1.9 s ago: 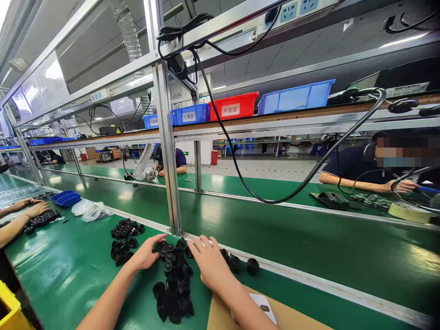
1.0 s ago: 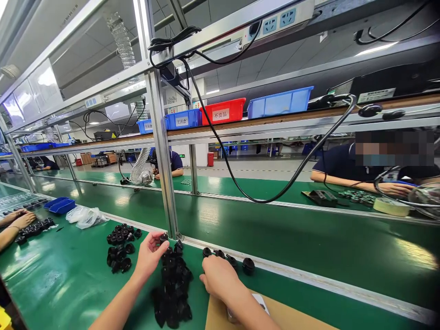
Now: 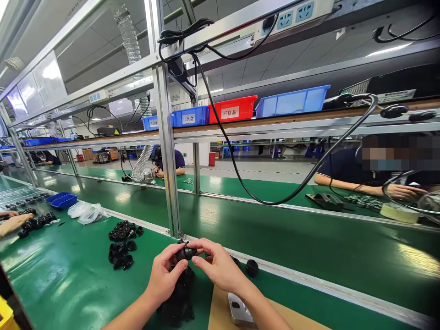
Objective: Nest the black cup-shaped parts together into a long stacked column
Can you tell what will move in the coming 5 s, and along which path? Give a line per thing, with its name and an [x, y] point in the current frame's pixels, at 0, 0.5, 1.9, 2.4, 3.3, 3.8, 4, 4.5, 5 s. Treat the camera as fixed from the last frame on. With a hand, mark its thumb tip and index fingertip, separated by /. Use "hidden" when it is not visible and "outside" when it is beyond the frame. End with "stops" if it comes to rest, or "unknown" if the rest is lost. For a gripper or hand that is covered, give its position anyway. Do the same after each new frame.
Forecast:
black cup-shaped part: [182, 254] [184, 257] [203, 266] [207, 263] hidden hidden hidden hidden hidden
black cup-shaped part: [192, 252] [193, 255] [207, 265] [212, 261] hidden hidden hidden hidden hidden
black cup-shaped part: hidden hidden hidden [164, 254] [166, 243] [181, 252] [181, 252] [181, 255] [182, 257]
black cup-shaped part: hidden hidden hidden hidden [198, 247] [191, 250] [190, 251] [190, 254] [192, 254]
left hand: [187, 260]/[187, 245] [189, 264]/[190, 250] [161, 251]/[172, 239] [164, 266]/[176, 243] [173, 248]/[172, 240] [186, 258]/[186, 241] [185, 257]/[186, 240] [186, 260]/[187, 246] [187, 263]/[187, 249]
right hand: [194, 259]/[186, 247] [195, 261]/[186, 253] [206, 269]/[207, 268] [202, 286]/[185, 275] [197, 238]/[196, 244] [192, 255]/[187, 245] [192, 257]/[185, 249] [194, 260]/[184, 252] [191, 259]/[187, 253]

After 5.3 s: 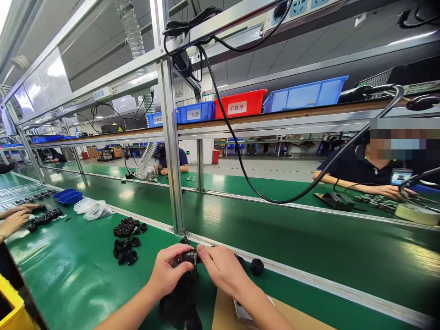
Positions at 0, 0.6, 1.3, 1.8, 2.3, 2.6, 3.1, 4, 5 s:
black cup-shaped part: [185, 258] [187, 248] [207, 271] hidden hidden hidden hidden hidden hidden
black cup-shaped part: [194, 257] [196, 248] [211, 270] hidden hidden hidden hidden hidden hidden
black cup-shaped part: hidden hidden hidden [169, 260] [167, 260] [175, 250] [185, 254] stops
black cup-shaped part: hidden hidden hidden hidden [190, 274] [193, 263] [196, 253] stops
left hand: [192, 263]/[192, 249] [187, 254]/[186, 235] [171, 246]/[180, 239] [167, 274]/[182, 253] [176, 278]/[179, 263] [183, 261]/[178, 248] [190, 263]/[192, 246] [192, 262]/[193, 246] [190, 265]/[191, 249]
right hand: [199, 247]/[203, 267] [198, 256]/[191, 245] [212, 277]/[211, 270] [194, 290]/[191, 274] [193, 288]/[189, 269] [201, 274]/[191, 257] [201, 261]/[193, 249] [202, 261]/[191, 253] [199, 262]/[190, 253]

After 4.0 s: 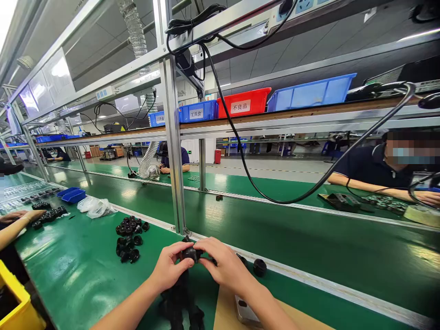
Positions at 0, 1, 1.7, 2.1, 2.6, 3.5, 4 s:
left hand: [194, 260]/[195, 245] [192, 264]/[194, 248] [192, 260]/[192, 246] [192, 262]/[192, 241] [187, 253]/[188, 235] [172, 268]/[189, 262] [182, 284]/[193, 267]
right hand: [204, 260]/[193, 252] [201, 261]/[192, 252] [198, 262]/[193, 245] [199, 256]/[194, 247] [200, 256]/[195, 245] [204, 283]/[198, 278] [195, 302]/[192, 292]

